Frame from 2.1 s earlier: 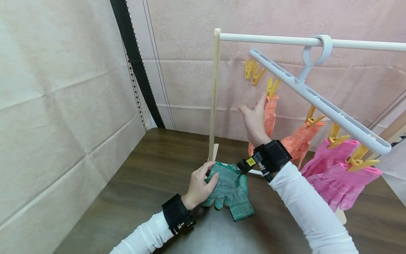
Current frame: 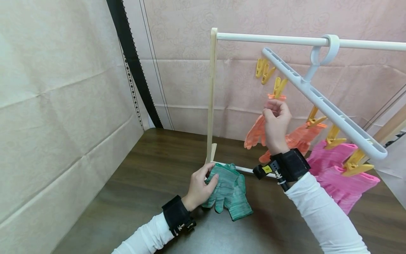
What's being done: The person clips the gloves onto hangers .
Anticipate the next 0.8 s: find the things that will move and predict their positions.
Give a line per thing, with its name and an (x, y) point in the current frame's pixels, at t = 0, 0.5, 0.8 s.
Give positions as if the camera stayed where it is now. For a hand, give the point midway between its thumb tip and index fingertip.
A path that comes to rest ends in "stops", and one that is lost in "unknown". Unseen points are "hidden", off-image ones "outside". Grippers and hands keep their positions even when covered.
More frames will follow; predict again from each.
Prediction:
right hand: (265, 105) (276, 100) (272, 96)

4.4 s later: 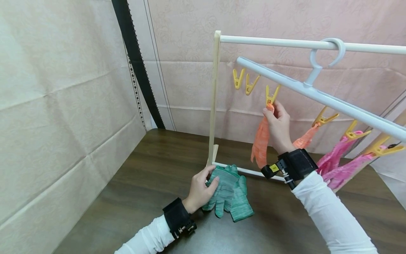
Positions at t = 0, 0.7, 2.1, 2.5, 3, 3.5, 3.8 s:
orange knit glove: (261, 138) (257, 134) (257, 134) (254, 145) stops
right hand: (266, 102) (263, 98) (264, 105) (249, 98) (246, 92) (249, 87) (250, 84)

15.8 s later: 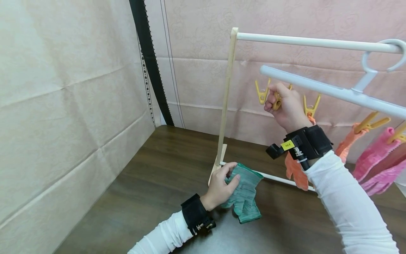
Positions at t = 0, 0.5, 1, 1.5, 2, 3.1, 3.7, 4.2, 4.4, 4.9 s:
green knit glove: (243, 186) (245, 181) (252, 170) (264, 167) (269, 161) (274, 160) stops
left hand: (237, 170) (240, 163) (247, 150) (258, 143) (265, 135) (271, 128) (268, 132) (264, 142) (262, 146) (260, 156)
right hand: (270, 90) (271, 99) (267, 110) (267, 114) (268, 115) (268, 113) (262, 121) (267, 123) (268, 125) (270, 127)

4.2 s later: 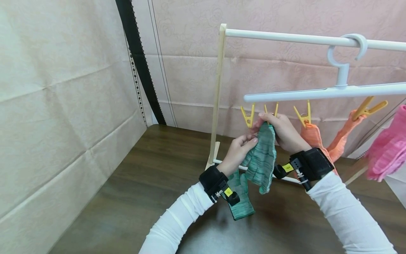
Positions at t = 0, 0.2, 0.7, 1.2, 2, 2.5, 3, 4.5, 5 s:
green knit glove: (262, 157) (262, 157) (264, 157) (267, 158) (270, 158) (271, 158) (272, 158) (267, 154) (266, 153)
green knit glove: (239, 198) (239, 198) (239, 198) (239, 198) (239, 198) (239, 198) (234, 191) (231, 179) (229, 178)
left hand: (256, 140) (254, 143) (252, 153) (251, 160) (248, 182) (249, 200) (245, 204) (232, 173) (230, 173)
right hand: (258, 121) (258, 122) (261, 125) (263, 127) (264, 128) (265, 128) (264, 128) (259, 122) (260, 121)

